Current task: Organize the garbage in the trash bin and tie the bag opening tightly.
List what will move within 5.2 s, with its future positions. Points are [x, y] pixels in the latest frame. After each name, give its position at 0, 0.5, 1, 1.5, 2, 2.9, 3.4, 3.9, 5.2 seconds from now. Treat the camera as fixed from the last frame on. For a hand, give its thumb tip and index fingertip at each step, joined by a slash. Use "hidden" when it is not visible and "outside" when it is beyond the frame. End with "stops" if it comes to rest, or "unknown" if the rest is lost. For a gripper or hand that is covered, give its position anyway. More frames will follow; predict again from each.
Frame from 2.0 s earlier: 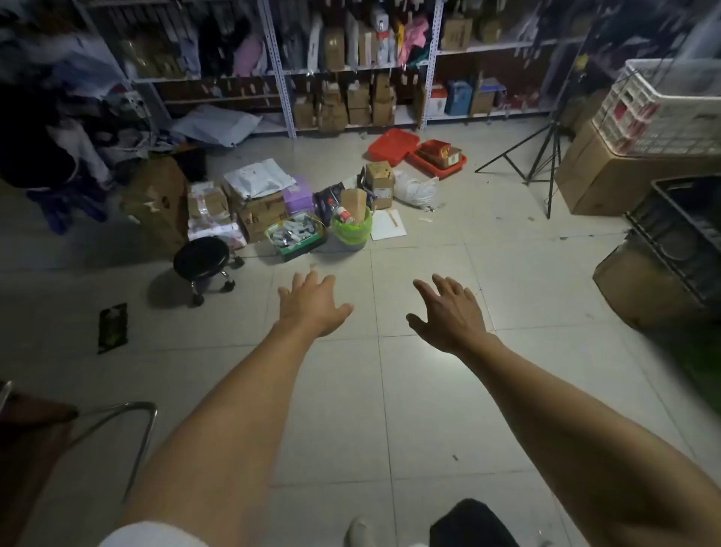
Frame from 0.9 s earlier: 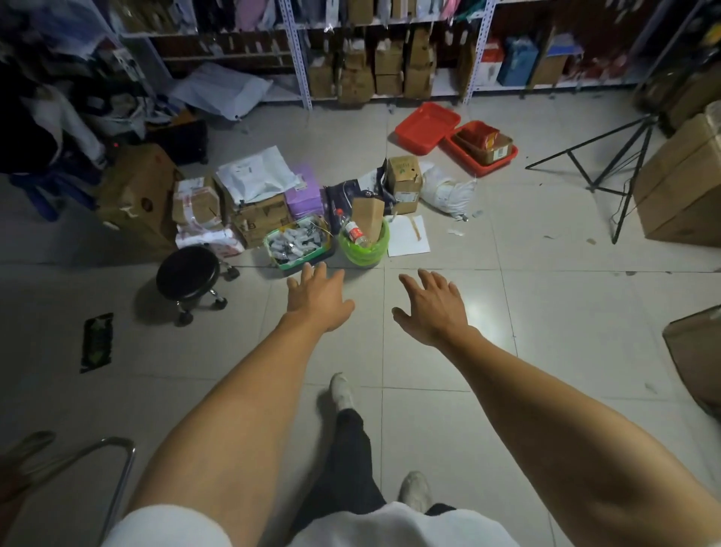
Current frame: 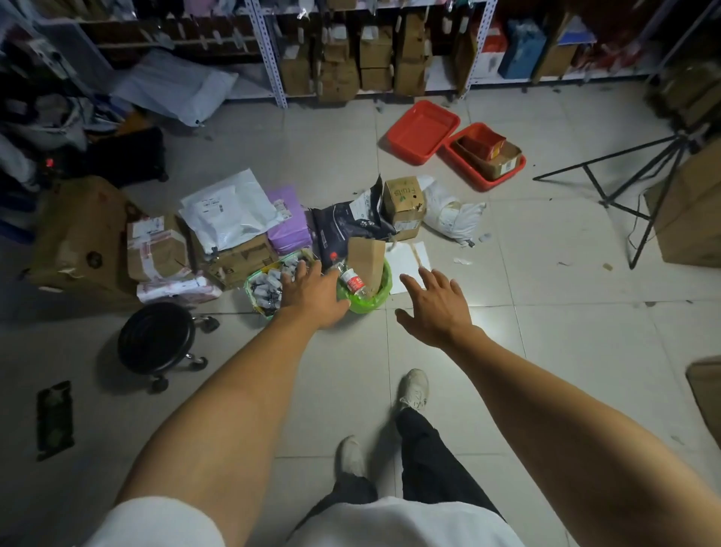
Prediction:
left hand: [347, 299]/[336, 268] [366, 250]/[351, 226] [355, 262]/[346, 247] [357, 279]/[350, 261] [359, 282]/[354, 266] [356, 280]/[341, 258] [344, 274]/[337, 261] [340, 282]/[336, 278] [340, 280]/[338, 283]
right hand: [395, 309]/[404, 274] [398, 251]/[400, 225] [379, 266]/[382, 247] [361, 276]/[367, 260] [361, 286]/[365, 272] [358, 277]/[373, 254] [377, 274]/[380, 264] [383, 275]/[386, 275] [388, 278]/[390, 277]

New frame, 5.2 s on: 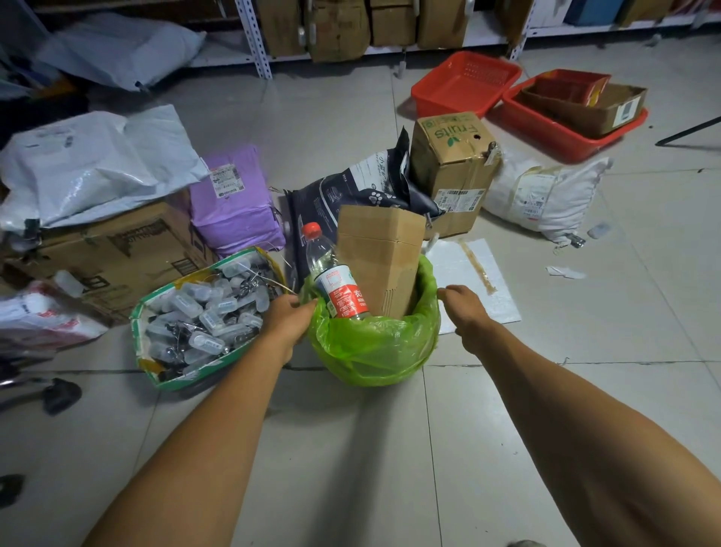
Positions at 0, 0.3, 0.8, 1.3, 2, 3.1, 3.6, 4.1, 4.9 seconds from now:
green plastic garbage bag: [374, 338] [373, 335] [371, 329] [367, 306] [363, 283] [365, 270] [366, 264] [369, 273] [366, 276]
left hand: [318, 297]/[314, 305] [319, 306]/[317, 313] [298, 280]/[303, 287] [302, 247]/[310, 244] [287, 199]/[293, 221] [296, 183]/[296, 194] [302, 168]/[308, 185] [316, 175]/[326, 182] [315, 183]/[315, 152]
right hand: [436, 294]/[439, 293] [433, 300]/[430, 294] [441, 288]/[437, 289] [432, 238]/[425, 235] [436, 213]/[431, 212] [426, 184]/[422, 194] [426, 180]/[424, 186] [454, 225]/[457, 232] [439, 222]/[455, 225]

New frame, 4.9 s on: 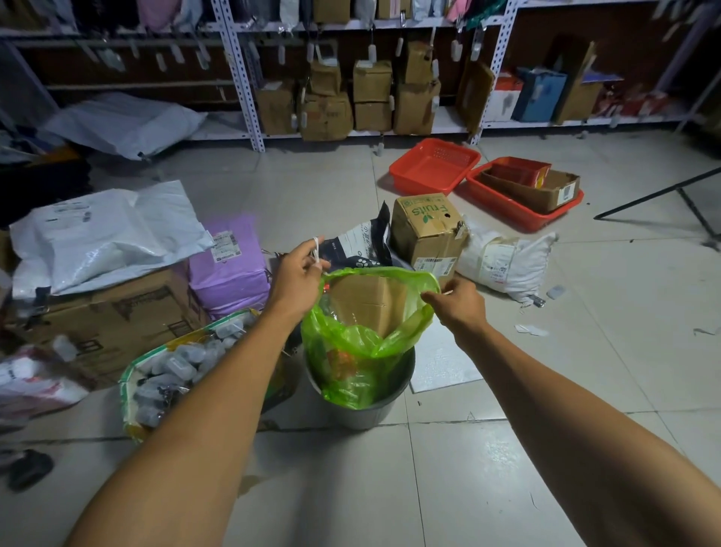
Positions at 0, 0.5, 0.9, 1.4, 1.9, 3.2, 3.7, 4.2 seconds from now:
left hand: [316, 262]/[317, 236] [323, 274]/[327, 252] [326, 274]/[332, 252] [330, 267]/[335, 247] [331, 253]/[342, 238] [357, 264]/[363, 277] [349, 272]/[361, 283] [327, 269]/[340, 280]
right hand: [420, 294]/[433, 296] [423, 292]/[418, 284] [421, 280]/[418, 283] [419, 298]/[420, 307] [407, 257]/[410, 256] [358, 269]/[357, 265] [357, 271]/[351, 272] [356, 288]/[352, 287]

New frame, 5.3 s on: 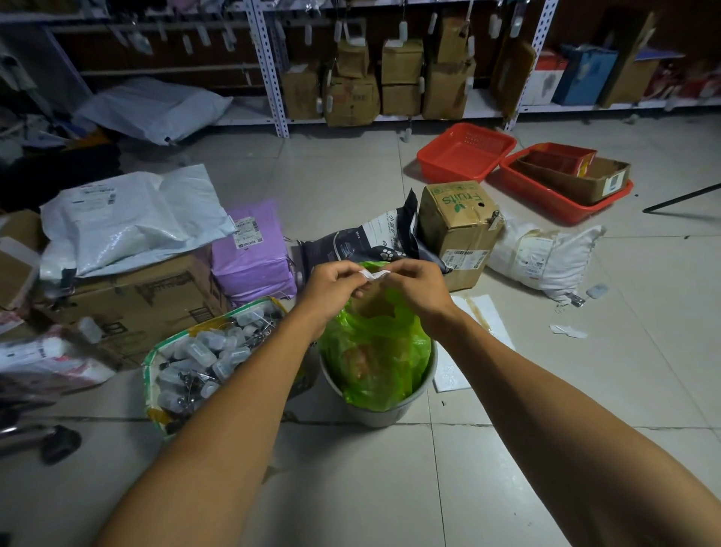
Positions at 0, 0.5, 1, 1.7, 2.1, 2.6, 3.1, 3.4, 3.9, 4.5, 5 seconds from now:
left hand: [363, 277]/[371, 274] [362, 277]/[368, 276] [353, 272]/[362, 272] [322, 266]/[329, 269] [308, 273]/[316, 275] [306, 277]/[307, 272] [339, 286]/[338, 295] [348, 278]/[350, 287] [362, 274]/[357, 274] [352, 265]/[360, 266] [367, 271]/[376, 275]
right hand: [383, 284]/[381, 278] [389, 279]/[385, 276] [407, 274]/[409, 266] [438, 294]/[424, 293] [452, 297]/[442, 304] [440, 294]/[433, 290] [409, 296]/[418, 319] [396, 278]/[393, 286] [377, 272]/[372, 279] [390, 278]/[391, 291] [374, 272]/[373, 272]

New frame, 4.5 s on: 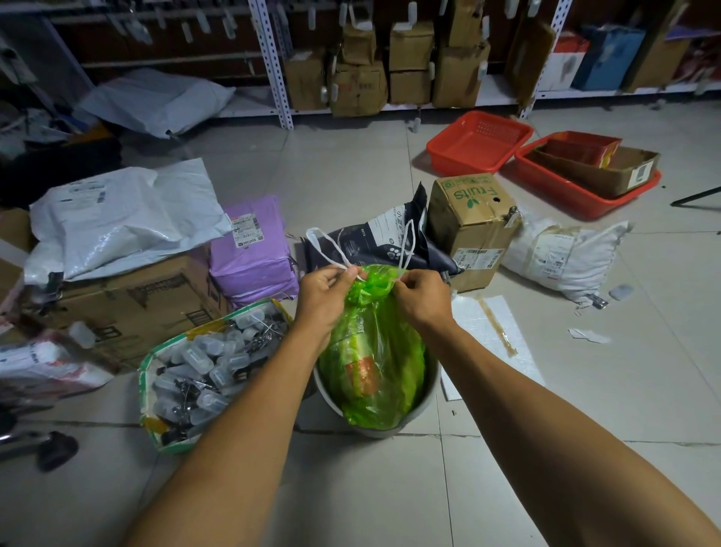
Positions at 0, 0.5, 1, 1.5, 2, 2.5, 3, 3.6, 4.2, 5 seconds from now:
left hand: [355, 269]/[364, 271] [371, 276]/[382, 280] [382, 289]/[383, 282] [374, 281]/[376, 280] [372, 279]/[373, 275] [358, 285]/[369, 285] [372, 296]/[376, 283] [370, 295]/[368, 291] [355, 294]/[353, 298] [337, 303]/[333, 290]
right hand: [397, 283]/[398, 298] [379, 278]/[378, 277] [388, 274]/[385, 276] [377, 270]/[370, 271] [367, 285]/[357, 278] [373, 284]/[371, 295] [376, 296]/[370, 295] [385, 296]/[386, 296] [415, 295]/[414, 306] [360, 301]/[367, 275]

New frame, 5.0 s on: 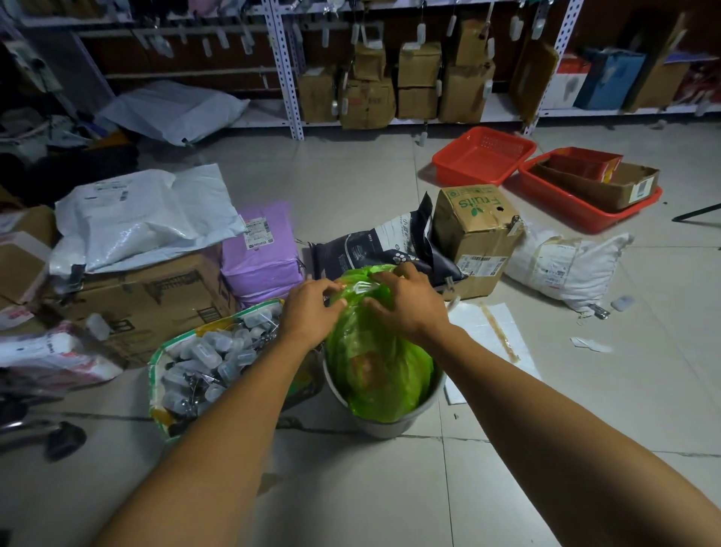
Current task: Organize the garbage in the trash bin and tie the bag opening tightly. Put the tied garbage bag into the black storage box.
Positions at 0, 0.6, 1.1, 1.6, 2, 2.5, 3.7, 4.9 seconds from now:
green plastic garbage bag: [379, 350] [380, 349] [384, 349] [384, 327] [381, 314] [392, 264] hidden hidden
left hand: [345, 300]/[342, 288] [335, 368]/[336, 349] [336, 380]/[336, 355] [338, 377]/[332, 364] [331, 374]/[331, 343] [311, 288]/[296, 262] unknown
right hand: [367, 298]/[375, 274] [396, 299]/[393, 286] [414, 284]/[401, 265] [409, 245]/[396, 237] [418, 226]/[401, 219] [433, 177]/[402, 164] unknown

